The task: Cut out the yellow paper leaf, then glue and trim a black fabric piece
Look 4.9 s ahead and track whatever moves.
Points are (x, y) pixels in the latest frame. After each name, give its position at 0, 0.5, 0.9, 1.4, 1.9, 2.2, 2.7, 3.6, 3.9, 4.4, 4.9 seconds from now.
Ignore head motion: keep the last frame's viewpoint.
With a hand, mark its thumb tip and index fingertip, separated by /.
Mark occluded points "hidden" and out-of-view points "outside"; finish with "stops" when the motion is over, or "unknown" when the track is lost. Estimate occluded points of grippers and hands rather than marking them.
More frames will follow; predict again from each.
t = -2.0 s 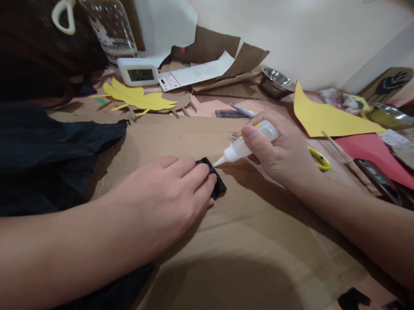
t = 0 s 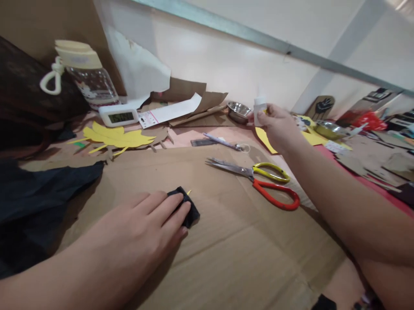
small white glue bottle: (260, 108) (245, 121) (235, 125) stops
pale rubber band: (242, 147) (242, 147) (242, 147) (240, 145) (238, 140) (247, 108) (243, 112) (242, 114) stops
left hand: (183, 221)/(188, 210) (185, 222)/(188, 209) (180, 220)/(189, 210) (184, 223)/(188, 209) (181, 220)/(187, 210) (182, 220)/(189, 209) (177, 221)/(189, 214) (178, 221)/(188, 215) (181, 220)/(188, 211) (178, 217)/(184, 212) (169, 208)/(165, 218)
right hand: (252, 110)/(252, 113) (239, 128)/(241, 125) (229, 131)/(232, 129) (240, 149)/(233, 148) (239, 141)/(237, 140) (245, 106)/(244, 106) (240, 107)/(240, 108) (237, 108)/(237, 109) (238, 111)/(239, 113) (205, 143)/(212, 144) (183, 227)/(184, 196)

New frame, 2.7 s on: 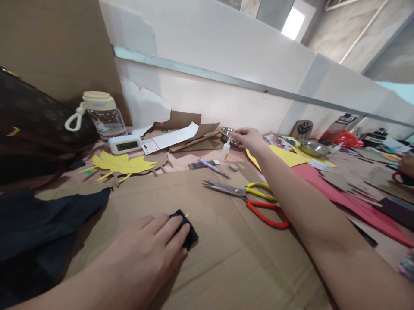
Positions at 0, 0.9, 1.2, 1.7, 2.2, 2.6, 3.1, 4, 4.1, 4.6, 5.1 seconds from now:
black fabric piece with yellow paper shape: (186, 229) (186, 229) (186, 229) (189, 227) (184, 227) (178, 223) (184, 229) (192, 218) (183, 207) (191, 214) (191, 214)
left hand: (176, 244)/(187, 238) (177, 245)/(186, 238) (180, 243)/(186, 234) (178, 240)/(183, 235) (170, 231)/(165, 241) (160, 256)/(164, 254) (179, 250)/(171, 222) (171, 238)/(184, 220) (174, 251)/(181, 244) (186, 249)/(184, 235) (185, 247)/(184, 234)
right hand: (230, 133)/(230, 134) (228, 135)/(228, 135) (228, 137)/(230, 138) (201, 170)/(206, 170) (182, 250)/(183, 218) (195, 220)/(185, 211) (182, 251)/(182, 215) (197, 206)/(199, 204) (197, 205)/(201, 202) (205, 220)/(194, 225) (201, 216)/(189, 214)

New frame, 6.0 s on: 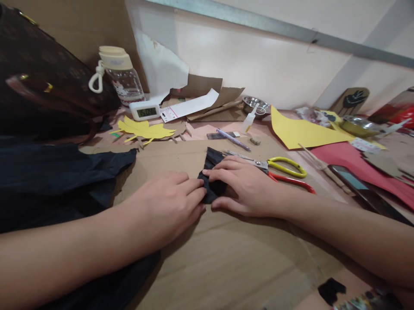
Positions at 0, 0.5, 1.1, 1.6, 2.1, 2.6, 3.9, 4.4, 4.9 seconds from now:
black fabric piece with yellow paper shape: (212, 176) (208, 170) (213, 170) (212, 181) (210, 181) (209, 174) (204, 186) (200, 177) (219, 153)
left hand: (207, 201)/(204, 196) (205, 188)/(207, 178) (212, 174)/(210, 176) (202, 177)/(203, 187) (204, 176)/(199, 184) (206, 162)/(205, 171) (206, 170)/(203, 175) (206, 173)/(206, 178) (226, 150)/(225, 152)
right hand: (208, 206)/(205, 176) (213, 191)/(210, 193) (225, 155)/(224, 160) (214, 170)/(211, 173) (218, 162)/(217, 178) (216, 164)/(215, 165) (213, 169)/(218, 179) (246, 170)/(235, 166) unknown

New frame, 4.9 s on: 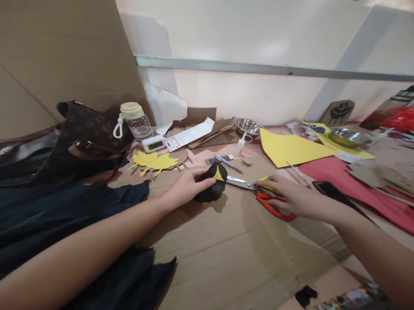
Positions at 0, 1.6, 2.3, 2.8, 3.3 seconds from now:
black fabric piece with yellow paper shape: (213, 183) (205, 172) (225, 198) (228, 209) (229, 208)
scissors with red and yellow handles: hidden hidden (264, 199) (257, 199) (255, 197)
left hand: (218, 181)/(219, 180) (209, 164)/(210, 164) (227, 201)/(227, 190) (221, 248)/(229, 216) (224, 218)/(223, 218)

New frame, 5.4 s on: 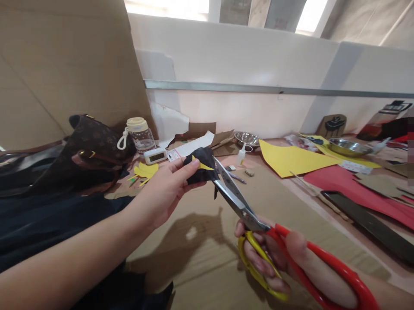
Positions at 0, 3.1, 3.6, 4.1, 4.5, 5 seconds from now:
black fabric piece with yellow paper shape: (201, 167) (212, 191) (211, 195) (214, 208) (211, 204) (212, 191)
left hand: (204, 157)/(207, 159) (222, 183)/(219, 185) (225, 190)/(218, 189) (229, 204)/(221, 202) (223, 200)/(220, 186) (219, 191)/(219, 188)

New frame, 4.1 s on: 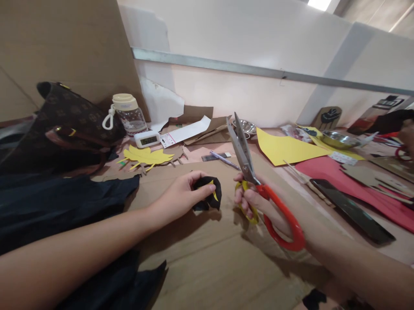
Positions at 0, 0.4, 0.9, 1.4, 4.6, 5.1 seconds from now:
black fabric piece with yellow paper shape: (208, 192) (205, 188) (206, 176) (193, 130) (191, 131) (189, 128)
left hand: (224, 188)/(215, 187) (217, 184)/(215, 171) (215, 175)/(214, 172) (203, 128)/(205, 128) (199, 134)/(196, 133) (199, 133)/(198, 132)

